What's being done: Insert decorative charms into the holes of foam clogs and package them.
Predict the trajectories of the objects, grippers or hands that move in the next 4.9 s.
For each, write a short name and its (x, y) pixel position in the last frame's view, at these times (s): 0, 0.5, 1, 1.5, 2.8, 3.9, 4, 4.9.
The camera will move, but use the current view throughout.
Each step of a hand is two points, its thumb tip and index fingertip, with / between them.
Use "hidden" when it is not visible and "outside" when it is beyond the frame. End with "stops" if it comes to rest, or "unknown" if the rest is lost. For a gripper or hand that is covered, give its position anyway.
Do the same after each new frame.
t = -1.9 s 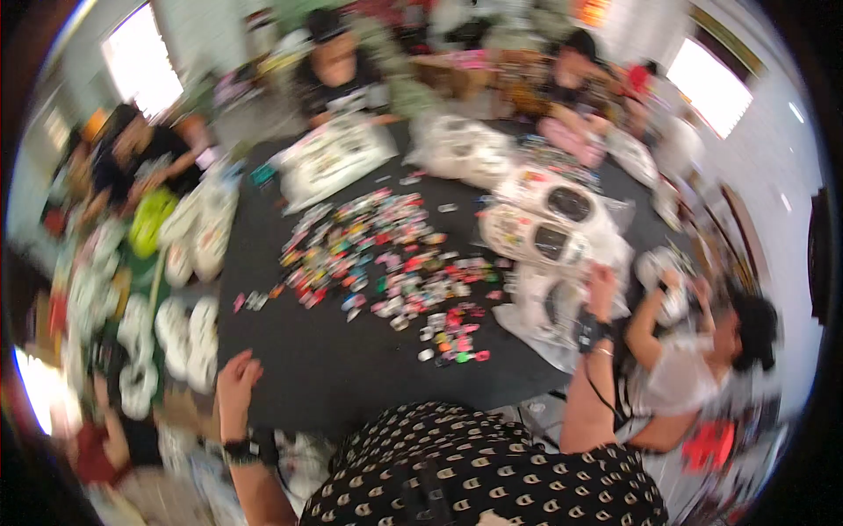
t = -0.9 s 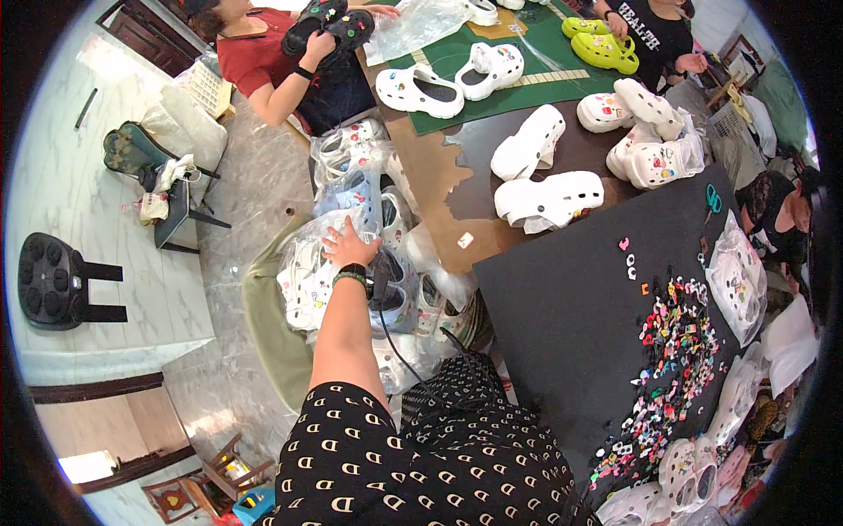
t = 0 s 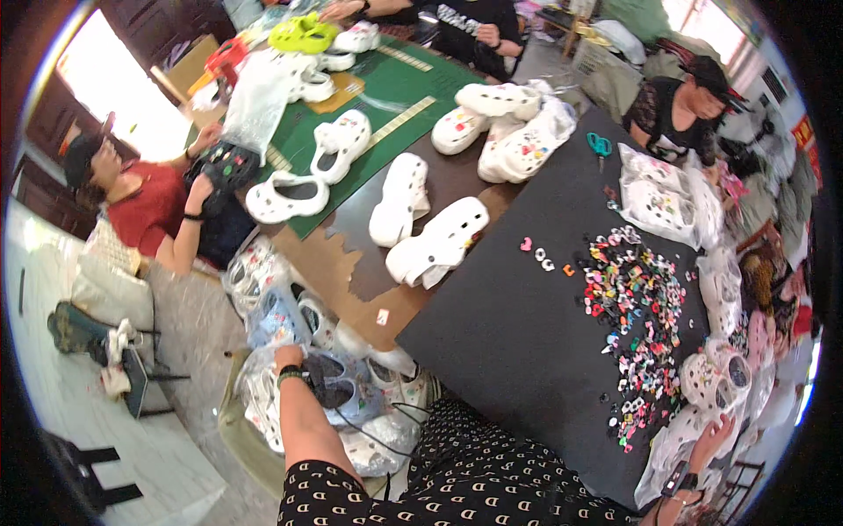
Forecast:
bagged pair of blue clogs: (340, 385) (344, 387) (430, 382) (661, 457) (700, 453) (709, 451) (708, 456) (705, 498)
white clog with yellow charm: hidden hidden hidden hidden hidden hidden (625, 293) (541, 325)
white clog with orange charm: hidden hidden hidden hidden hidden hidden (614, 329) (585, 353)
translucent plastic shoe bag: (263, 392) (263, 386) (434, 416) (732, 357) (663, 305) (642, 285) (633, 325) (550, 358)
left hand: (300, 351)/(295, 351) (296, 374)/(293, 372) (333, 375)/(326, 367) (643, 403)/(659, 400) (644, 301)/(643, 300) (608, 297)/(634, 288) (607, 347)/(621, 344) (447, 365)/(432, 360)
right hand: (716, 425)/(727, 414) (691, 411)/(696, 401) (623, 396)/(647, 361) (635, 428)/(695, 372) (691, 436)/(701, 425) (710, 471)/(708, 473) (711, 475)/(709, 477) (591, 416)/(589, 421)

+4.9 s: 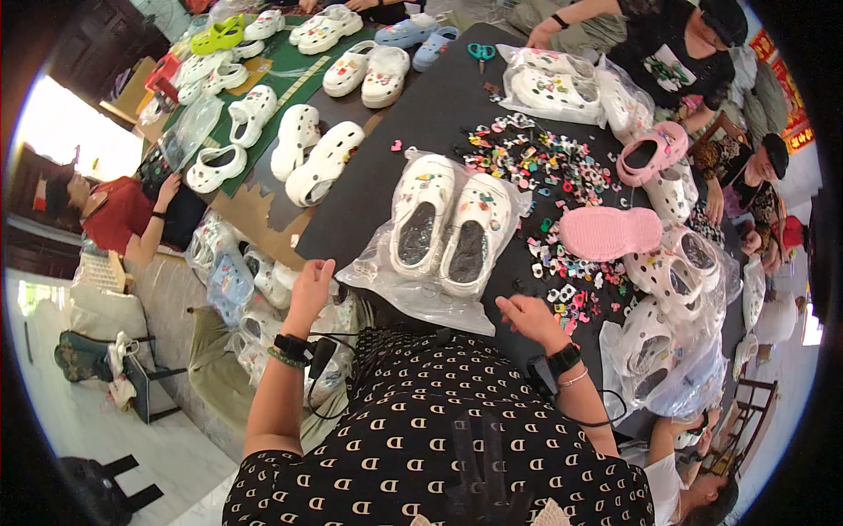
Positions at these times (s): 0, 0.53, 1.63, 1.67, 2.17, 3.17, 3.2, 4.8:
translucent plastic shoe bag: (437, 245) (448, 239) (447, 230) (450, 229) (447, 236) (437, 240) (436, 240) (428, 234)
left hand: (332, 264)/(324, 265) (353, 282)/(356, 286) (359, 289)/(361, 303) (358, 290)/(360, 303) (338, 278)/(335, 293) (396, 316)/(393, 304) (395, 316)/(393, 303) (368, 277)/(384, 256)
right hand: (501, 301)/(507, 310) (507, 309)/(510, 314) (376, 302)/(380, 297) (375, 301)/(380, 297) (416, 306)/(422, 299) (487, 294)/(502, 302) (483, 298)/(500, 305) (499, 261)/(499, 264)

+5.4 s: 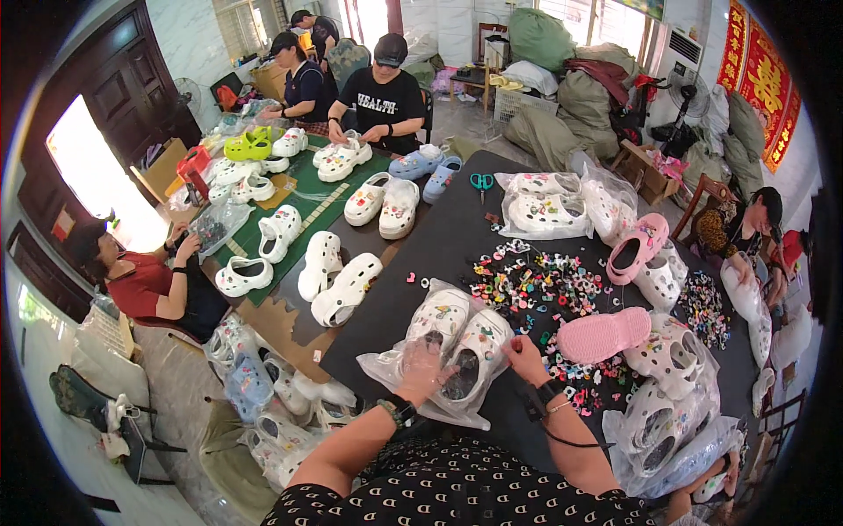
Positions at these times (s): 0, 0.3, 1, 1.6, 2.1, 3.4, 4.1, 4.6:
white clog with yellow charm: (432, 329) (436, 328) (446, 339) (461, 340) (409, 363) stops
white clog with orange charm: (476, 358) (473, 361) (451, 391) (464, 389) hidden (465, 388) stops
translucent plastic shoe bag: (445, 355) (440, 356) (554, 343) (679, 304) (459, 363) (436, 379) (414, 364) (421, 352)
green shoe charm: hidden hidden (464, 389) (484, 384) hidden hidden hidden hidden
left hand: (456, 369)/(436, 341) (441, 365)/(437, 351) (409, 382)/(419, 368) (430, 378)/(432, 359) (453, 354)/(460, 337) (428, 386)/(432, 360) (429, 387)/(428, 361) (396, 364)/(413, 350)
right hand: (503, 347)/(510, 340) (513, 338)/(519, 333) (640, 308)/(638, 301) (692, 347)/(694, 329) (468, 441)/(453, 402) (446, 405)/(445, 372) (443, 396)/(442, 385) (480, 393)/(477, 384)

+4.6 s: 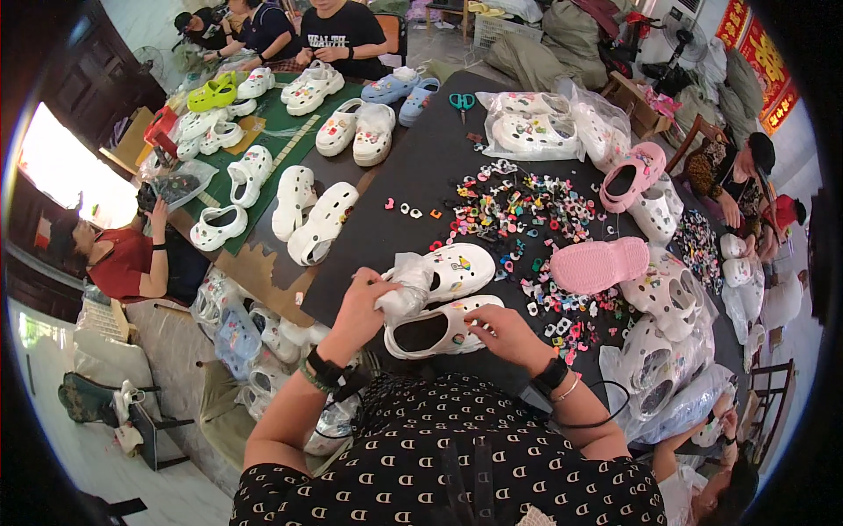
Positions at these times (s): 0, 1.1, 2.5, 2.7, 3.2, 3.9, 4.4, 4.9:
white clog with orange charm: (443, 327) (443, 327) (443, 327) (466, 328) (460, 325) stops
translucent plastic shoe bag: (406, 287) (422, 285) (416, 275) (416, 275) (416, 275) (416, 275) (416, 275) (417, 268)
green shoe charm: hidden hidden (474, 315) (473, 318) (474, 316) (475, 310) (539, 307) hidden
left hand: (380, 301)/(397, 285) (416, 313)/(408, 300) (412, 305)/(401, 285) (434, 320)/(436, 322) (459, 318)/(468, 313) (459, 321)/(466, 313) (451, 325)/(448, 328) (443, 289)/(425, 270)
right hand: (472, 330)/(468, 320) (441, 290)/(446, 272) (521, 308)/(521, 301) (514, 331)/(515, 325) (469, 335)/(480, 304) (477, 314)/(481, 307) (542, 310)/(542, 308) (489, 293)/(494, 265)

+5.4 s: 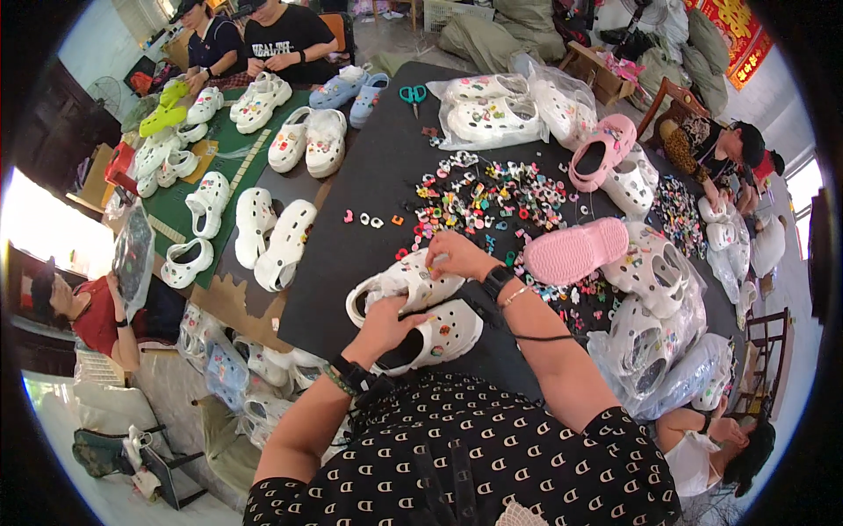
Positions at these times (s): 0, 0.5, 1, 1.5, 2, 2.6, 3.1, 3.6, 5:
white clog with yellow charm: (406, 284) (401, 283) (410, 285) (409, 283) (307, 245) (217, 214) (225, 201) stops
white clog with orange charm: (432, 335) (432, 335) (432, 335) (427, 335) (341, 291) (207, 229) stops
translucent plastic shoe bag: (383, 291) (382, 291) (386, 296) (382, 291) (287, 266) hidden hidden hidden hidden
pink clog stuffed with plastic: (576, 251) (576, 251) (576, 251) (576, 251) (576, 251) (576, 251) (570, 246) (570, 229) (442, 318)
pink clog with charms: (602, 151) (602, 151) (602, 151) (602, 151) (602, 151) (602, 151) (602, 151) (602, 151) (362, 311)
left hand: (426, 319)/(411, 305) (426, 314)/(406, 303) (426, 315)/(413, 308) (402, 325)/(396, 306) (315, 292)/(304, 282) (216, 222)/(205, 215) (284, 301)/(280, 292) (311, 317)/(308, 310) (347, 305)/(330, 270)
right hand: (435, 281)/(432, 267) (432, 264)/(432, 264) (457, 232)/(456, 235) (534, 305)/(535, 294) (526, 341)/(526, 331) (518, 340)/(519, 332) (588, 252)/(580, 259) (565, 226)/(586, 212) (458, 343)/(433, 349)

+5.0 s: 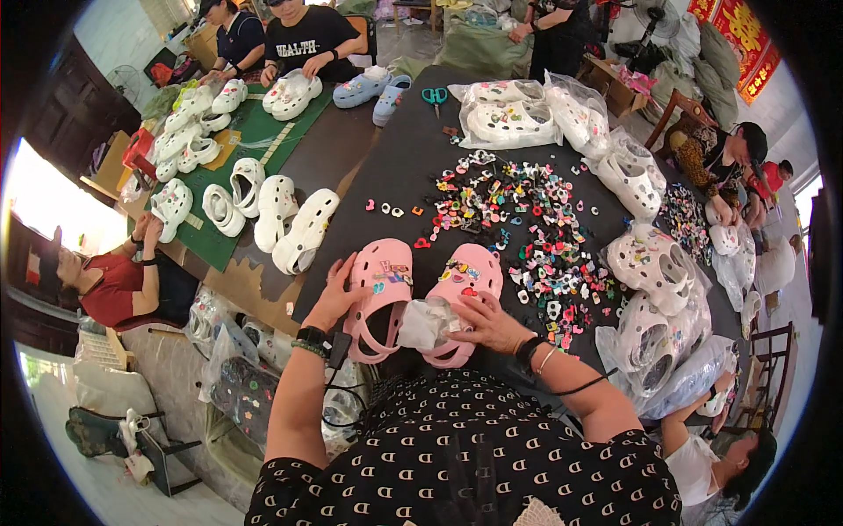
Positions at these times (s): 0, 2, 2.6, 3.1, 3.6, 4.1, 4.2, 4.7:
pink clog stuffed with plastic: (461, 300) (426, 310) stops
pink clog with charms: (378, 297) (391, 267) stops
left hand: (365, 287)/(350, 254) (418, 301)/(403, 301) (427, 314)/(408, 314) stops
right hand: (472, 331)/(448, 335) (443, 311)/(453, 281) (447, 297)/(454, 285) (492, 279)/(492, 266) (446, 288)/(440, 275) (490, 273)/(492, 260) (482, 295)/(483, 271) (452, 303)/(450, 291)

